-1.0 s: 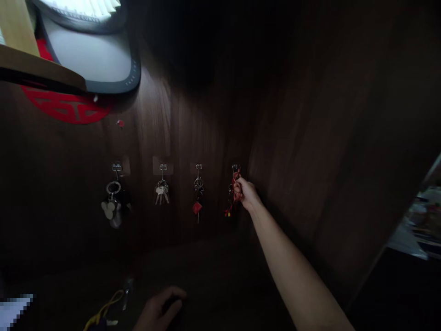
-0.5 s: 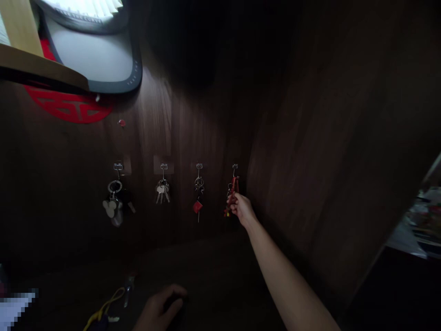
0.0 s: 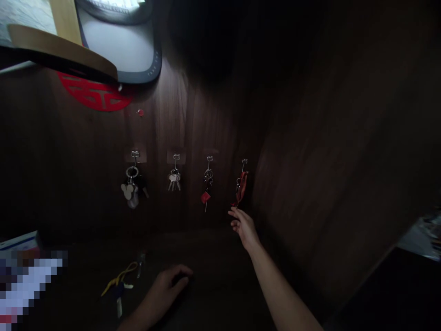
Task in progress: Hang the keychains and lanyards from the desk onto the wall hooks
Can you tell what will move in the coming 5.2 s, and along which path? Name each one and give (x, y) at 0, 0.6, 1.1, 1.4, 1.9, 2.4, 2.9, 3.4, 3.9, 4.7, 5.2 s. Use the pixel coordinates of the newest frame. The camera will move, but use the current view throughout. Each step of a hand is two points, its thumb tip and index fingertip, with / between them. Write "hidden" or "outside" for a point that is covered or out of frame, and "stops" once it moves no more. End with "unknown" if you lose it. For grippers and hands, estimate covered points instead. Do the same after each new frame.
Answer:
yellow cord keychain: (120, 285) (120, 285) (118, 290) (117, 294) (146, 280) (176, 269) (183, 262) (188, 261) (201, 246) (249, 186) (242, 186)
left hand: (187, 279)/(194, 278) (181, 282)/(189, 282) (143, 269)/(151, 260) (114, 284)/(119, 286) (150, 260)/(151, 270) (179, 257)/(182, 265) (177, 262)/(183, 262) (180, 268)/(184, 267) (179, 264)/(183, 260) stops
right hand: (234, 210)/(231, 209) (202, 245)/(200, 245) (201, 247)/(199, 248) (200, 248)/(196, 250) (197, 252)/(190, 253) (193, 259)/(179, 252) (193, 252)/(193, 253) (200, 244)/(198, 252) (209, 236)/(204, 232) (253, 173)/(251, 173) (243, 172)/(245, 173)

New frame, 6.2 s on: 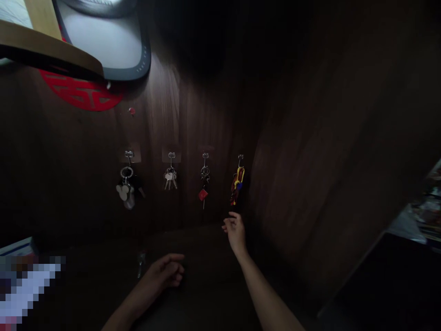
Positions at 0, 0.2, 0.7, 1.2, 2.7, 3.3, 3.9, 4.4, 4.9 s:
keys on a red cord loop: (141, 264) (141, 264) hidden hidden (171, 269) (185, 259) (190, 254) (188, 245) (208, 225)
left hand: (181, 262)/(185, 259) (180, 262)/(183, 260) (152, 253)/(151, 242) (154, 260)/(159, 260) (171, 250)/(184, 255) (177, 259)/(186, 257) (184, 267)/(188, 264) (182, 265)/(186, 254) (180, 259)/(185, 254)
right hand: (226, 218)/(229, 214) (218, 230)/(219, 226) (210, 239)/(208, 241) (203, 242)/(199, 243) (187, 251)/(179, 238) (194, 240)/(193, 243) (204, 233)/(203, 238) (201, 236)/(196, 224) (215, 224)/(209, 211)

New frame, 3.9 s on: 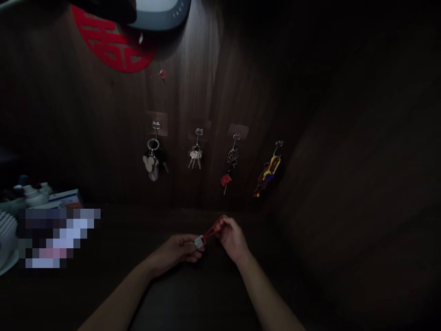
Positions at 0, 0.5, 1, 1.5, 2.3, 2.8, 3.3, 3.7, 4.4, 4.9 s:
keys on a red cord loop: (207, 235) (205, 226) (231, 213) (281, 172) (272, 164) (273, 167) stops
left hand: (200, 247)/(204, 244) (198, 244)/(203, 234) (197, 238)/(202, 234) (199, 237)/(202, 236) (199, 237)/(202, 235) (199, 238)/(202, 236) (199, 240)/(202, 236) (198, 242)/(200, 244) (182, 272)/(187, 277) (4, 268)/(67, 207)
right hand: (223, 218)/(222, 224) (221, 221)/(217, 208) (238, 213)/(234, 198) (283, 174)/(283, 160) (275, 160)/(275, 155) (274, 166)/(279, 162) (265, 190)/(268, 187) (241, 221)/(239, 221) (196, 258)/(195, 261) (188, 244)/(183, 212)

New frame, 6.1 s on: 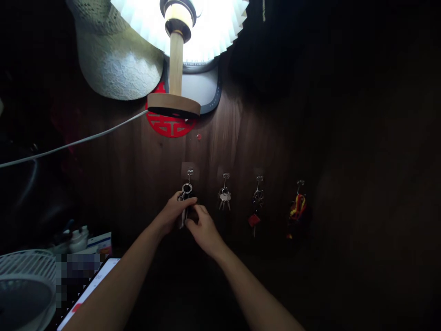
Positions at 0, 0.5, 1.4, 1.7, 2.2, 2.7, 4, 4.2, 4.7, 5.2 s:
Mickey-shaped keychain with keys: (185, 205) (186, 206) (177, 201) (180, 200) (146, 288) (164, 302) stops
bunch of silver keys: (225, 198) (225, 198) (225, 198) (225, 198) (225, 198) (225, 198) (225, 193) (223, 190) (215, 235) (204, 261)
left hand: (198, 198)/(192, 196) (195, 196)/(195, 195) (184, 187)/(190, 189) (186, 185)/(191, 186) (168, 266)/(166, 269) (213, 217)/(207, 206) (236, 199)/(234, 198) (235, 196)/(236, 199) (225, 248)/(222, 243) (240, 230)/(236, 222)
right hand: (188, 220)/(184, 207) (206, 182)/(196, 175) (207, 182)/(193, 174) (203, 182)/(192, 175) (228, 187)/(217, 172) (245, 198)/(234, 187) (244, 187)/(229, 177) (244, 188)/(230, 178) (251, 192)/(233, 178) (275, 203)/(267, 194)

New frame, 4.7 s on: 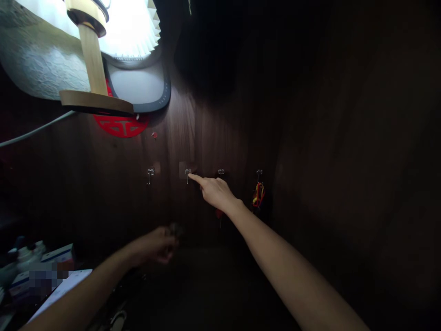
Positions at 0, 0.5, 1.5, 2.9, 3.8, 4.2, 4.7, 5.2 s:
red-brown lanyard keychain with charm: (256, 201) (256, 201) (256, 201) (256, 201) (255, 220) (258, 199) (232, 276) (209, 283)
yellow cord keychain: (258, 193) (258, 193) (258, 193) (258, 193) (257, 193) (255, 172) (230, 295) (221, 314)
keys on a red cord loop: (260, 194) (260, 194) (260, 194) (260, 194) (256, 196) (251, 172) (224, 301) (212, 307)
bunch of silver keys: (175, 232) (161, 261) stops
keychain with red diamond tag: (218, 211) (218, 211) (231, 190) (209, 265) (174, 289) stops
left hand: (180, 242)/(177, 238) (197, 223)/(195, 216) (233, 182)/(238, 186) (222, 255)/(223, 256) (274, 200)/(270, 200) (271, 181)/(269, 183) (233, 276)/(234, 267) unknown
right hand: (207, 186)/(191, 174) (234, 194)/(227, 186) (237, 184)/(227, 181) (272, 204)/(270, 190) (276, 187)/(264, 175) (273, 187)/(261, 175) (258, 241)/(246, 224) (213, 289)/(207, 270)

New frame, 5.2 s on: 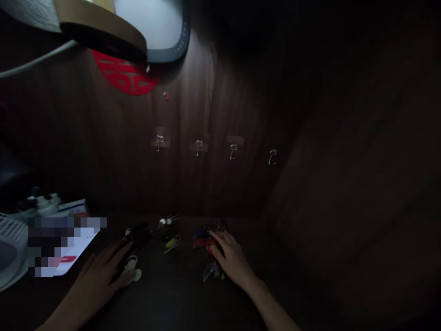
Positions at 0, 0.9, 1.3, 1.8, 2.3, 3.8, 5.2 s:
red-brown lanyard keychain with charm: (209, 243) (195, 236) stops
yellow cord keychain: (216, 266) (197, 251) (199, 252) (205, 259) stops
keys on a red cord loop: (209, 260) (195, 264) stops
Mickey-shaped keychain with keys: (144, 253) (138, 264) (140, 265) (147, 261) (147, 261) (147, 261) hidden
small blue key fob: (222, 225) (222, 225) (222, 225) (222, 225) (222, 225) (213, 232) (274, 176)
right hand: (213, 248)/(209, 233) (198, 245)/(195, 251) (193, 255)/(202, 273) (226, 219)/(211, 245) (225, 221)/(214, 245) (210, 218)/(209, 224) (275, 162)/(275, 167)

